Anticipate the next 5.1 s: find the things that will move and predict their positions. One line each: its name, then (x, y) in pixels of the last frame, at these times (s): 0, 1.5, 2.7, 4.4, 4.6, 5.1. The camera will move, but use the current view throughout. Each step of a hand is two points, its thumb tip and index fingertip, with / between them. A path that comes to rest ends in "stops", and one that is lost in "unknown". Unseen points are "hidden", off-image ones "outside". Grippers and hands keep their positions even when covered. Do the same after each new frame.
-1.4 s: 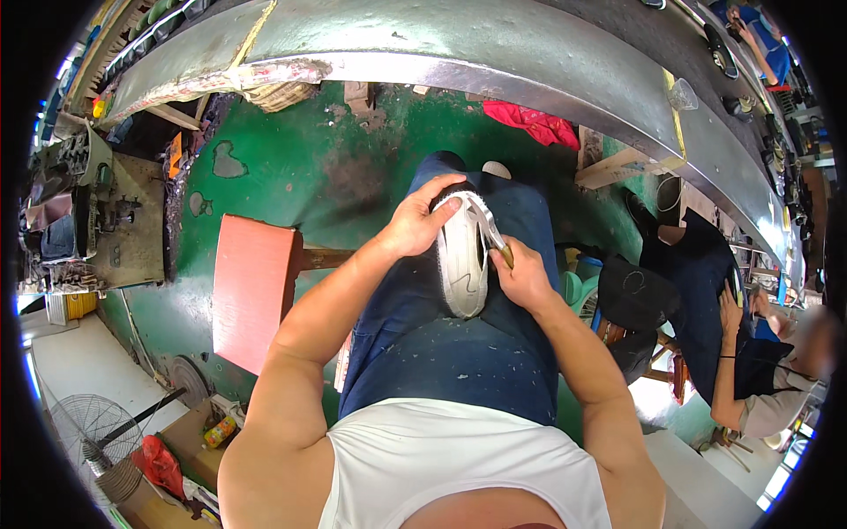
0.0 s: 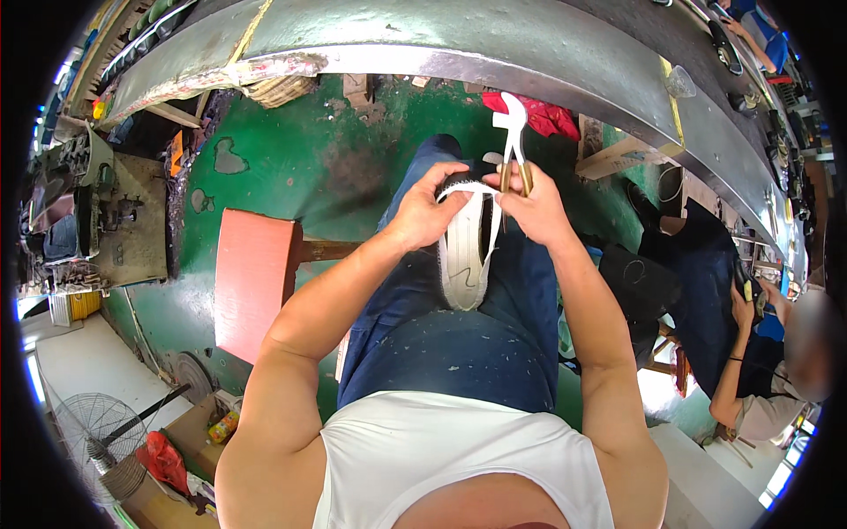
metal lasting pliers: (513, 143) (548, 256) (496, 265) (506, 242) (509, 260) (546, 263)
black shoe with white sole: (466, 245) (497, 240) (486, 242) (496, 237) (496, 231) (490, 228)
left hand: (467, 193)/(465, 171) (476, 259)/(493, 230) (455, 223)/(478, 229) (483, 269)/(462, 225) (480, 283)/(464, 218) (508, 167)/(501, 166)
right hand: (499, 194)/(497, 172) (548, 291)/(549, 274) (510, 294)/(520, 288) (513, 272)/(522, 278) (518, 283)/(523, 287) (539, 295)/(536, 287)

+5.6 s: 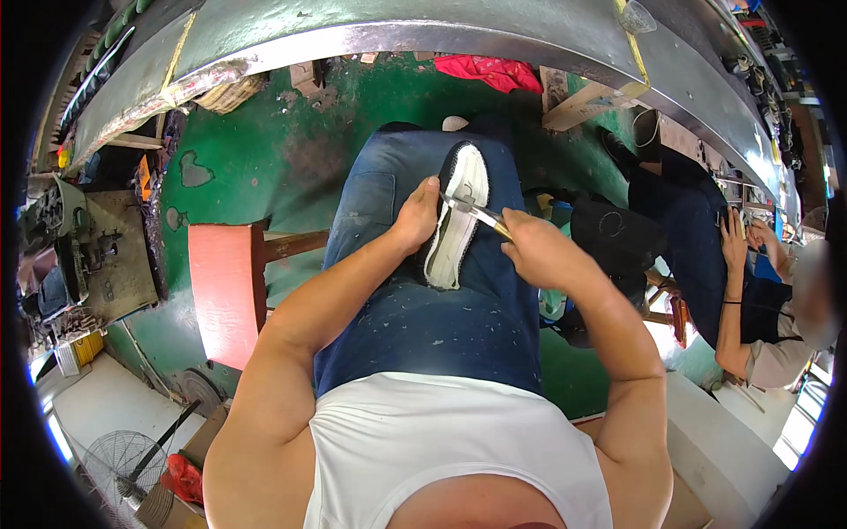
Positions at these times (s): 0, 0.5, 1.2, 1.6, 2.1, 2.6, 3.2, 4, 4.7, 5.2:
metal lasting pliers: (480, 214) (467, 218) (485, 182) (478, 246) (496, 265) (484, 227) outside outside outside (640, 52)
black shoe with white sole: (455, 216) (447, 213) (452, 219) (453, 216) (461, 218) (450, 209) (310, 27) outside stops
black shoe with white sole: hidden hidden hidden hidden hidden outside outside outside outside (466, 68)
left hand: (433, 177)/(442, 179) (443, 181)/(438, 174) (466, 191)/(449, 180) (469, 190)/(452, 179) (456, 245)/(430, 192) (445, 269)/(424, 185) outside outside outside (442, 143)/(358, 68)
right hand: (502, 244)/(507, 220) (467, 246)/(470, 246) (497, 195)/(504, 215) (499, 264)/(507, 260) (512, 269)/(511, 292) (496, 247)/(499, 254) outside outside outside (609, 94)/(587, 69)

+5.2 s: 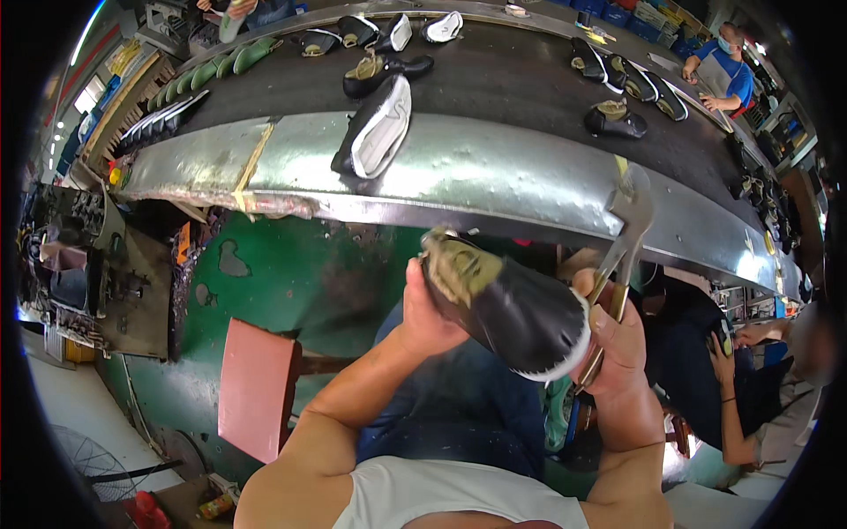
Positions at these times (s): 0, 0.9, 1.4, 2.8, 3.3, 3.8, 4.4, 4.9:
metal lasting pliers: (617, 264) (506, 380) (468, 357) (458, 323) (498, 355) (522, 386) (486, 388) (520, 364)
black shoe with white sole: (510, 307) (471, 375) (429, 379) (414, 363) (450, 373) (475, 379) (475, 368) (476, 367)
left hand: (478, 313)/(422, 243) (477, 334)/(477, 297) (431, 334)/(432, 308) (418, 335)/(415, 305) (435, 373)/(444, 338) (457, 398)/(454, 348) (450, 354)/(454, 346) (472, 373)/(485, 346)
right hand: (591, 301)/(581, 279) (503, 413)/(498, 400) (471, 385)/(469, 381) (452, 357)/(470, 356) (480, 382)/(484, 372) (521, 408)/(528, 396) (505, 407)/(511, 396) (523, 389)/(530, 386)

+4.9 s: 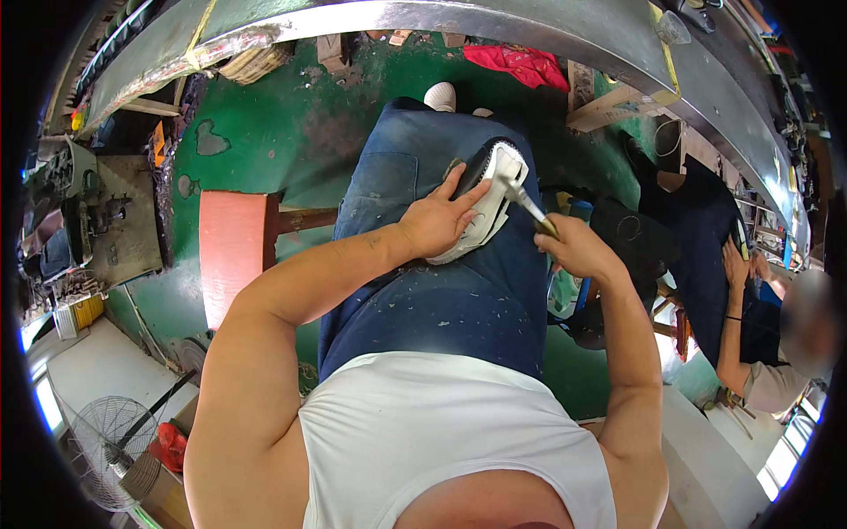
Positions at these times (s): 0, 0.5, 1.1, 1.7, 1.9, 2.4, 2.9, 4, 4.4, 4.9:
metal lasting pliers: (531, 208) (521, 205) (552, 202) (514, 215) (518, 203) (497, 199) (507, 223) (485, 230) (501, 251) (510, 268)
left hand: (473, 214)/(488, 182) (459, 241)/(443, 190) (508, 160)/(495, 130) (471, 208)/(467, 200) (469, 184)/(473, 181) (469, 168)/(466, 155) (485, 174)/(488, 170) (487, 176)/(484, 180) (488, 212)/(471, 175) (478, 241)/(465, 191)
right hand: (533, 239)/(541, 236) (521, 230)/(524, 222) (537, 231)/(537, 226) (524, 250)/(524, 252) (531, 229)/(541, 235) (495, 226)/(503, 229) (507, 237)/(497, 246) (497, 253)/(508, 243) (513, 279)/(523, 274) (524, 283)/(533, 291)

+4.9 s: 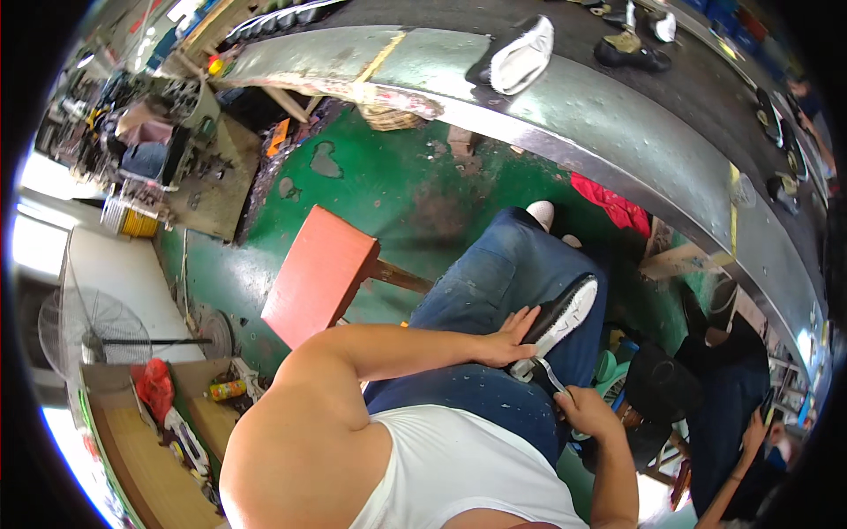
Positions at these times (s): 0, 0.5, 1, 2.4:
metal lasting pliers: (552, 378) (578, 340) stops
black shoe with white sole: (555, 324) (541, 299) (681, 72) hidden
black shoe with white sole: (515, 57) (515, 57) (515, 57) (524, 314)
left hand: (534, 349)/(537, 304) (527, 316)/(536, 292) (681, 91)/(679, 73) (547, 272)/(555, 246)
right hand: (560, 394)/(565, 404) (572, 353)/(565, 364) (583, 347)/(564, 357) (561, 368)/(562, 357)

